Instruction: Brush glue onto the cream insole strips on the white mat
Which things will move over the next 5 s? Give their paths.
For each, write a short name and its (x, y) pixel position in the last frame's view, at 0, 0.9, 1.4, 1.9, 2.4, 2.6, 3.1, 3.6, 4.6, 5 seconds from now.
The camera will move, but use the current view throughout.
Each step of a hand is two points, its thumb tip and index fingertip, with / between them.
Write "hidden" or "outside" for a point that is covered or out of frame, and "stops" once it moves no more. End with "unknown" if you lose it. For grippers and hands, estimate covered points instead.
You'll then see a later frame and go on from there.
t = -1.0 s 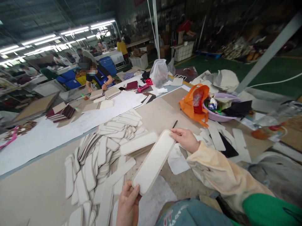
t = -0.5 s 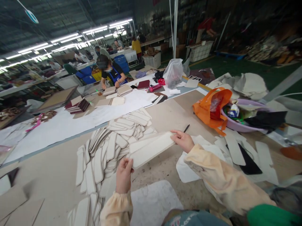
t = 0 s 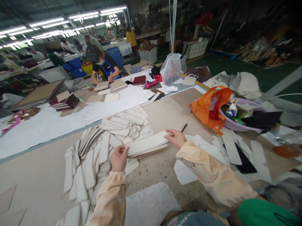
cream insole strip: (147, 143) (149, 141) (157, 187) (174, 207) (183, 222) (187, 219) (180, 224) (177, 206) (182, 205) (185, 210)
left hand: (128, 147)/(125, 149) (155, 142)/(153, 133) (146, 156)/(143, 145) (161, 175)/(155, 159) (166, 186)/(157, 166) (161, 187)/(157, 165) (146, 180)/(155, 172) (151, 184)/(157, 169) (165, 178)/(167, 165) (183, 197)/(179, 173)
right hand: (166, 136)/(166, 132) (164, 138)/(162, 130) (155, 147)/(151, 126) (169, 158)/(162, 131) (172, 168)/(169, 150) (170, 172)/(167, 163) (174, 182)/(175, 186) (175, 175)/(177, 177) (171, 177)/(167, 158) (171, 162)/(174, 160)

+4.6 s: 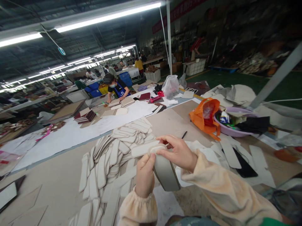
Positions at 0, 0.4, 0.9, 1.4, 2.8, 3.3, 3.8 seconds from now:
cream insole strip: (165, 168) (168, 175) (167, 169) (166, 166) (164, 181) (162, 177) (160, 175)
left hand: (155, 153)/(158, 148) (166, 165)/(167, 155) (169, 174)/(173, 170) (170, 181)/(174, 178) (159, 198)/(165, 197) (122, 186)/(124, 177) (145, 190)/(144, 190)
right hand: (158, 151)/(156, 141) (160, 145)/(163, 146) (166, 135)/(169, 139) (165, 152)/(164, 141) (166, 147)/(170, 148) unknown

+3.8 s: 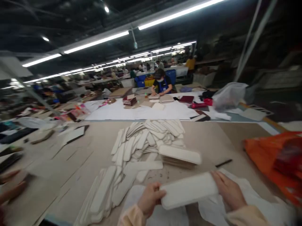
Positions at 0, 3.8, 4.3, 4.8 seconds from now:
cream insole strip: (189, 190) hidden hidden (185, 156)

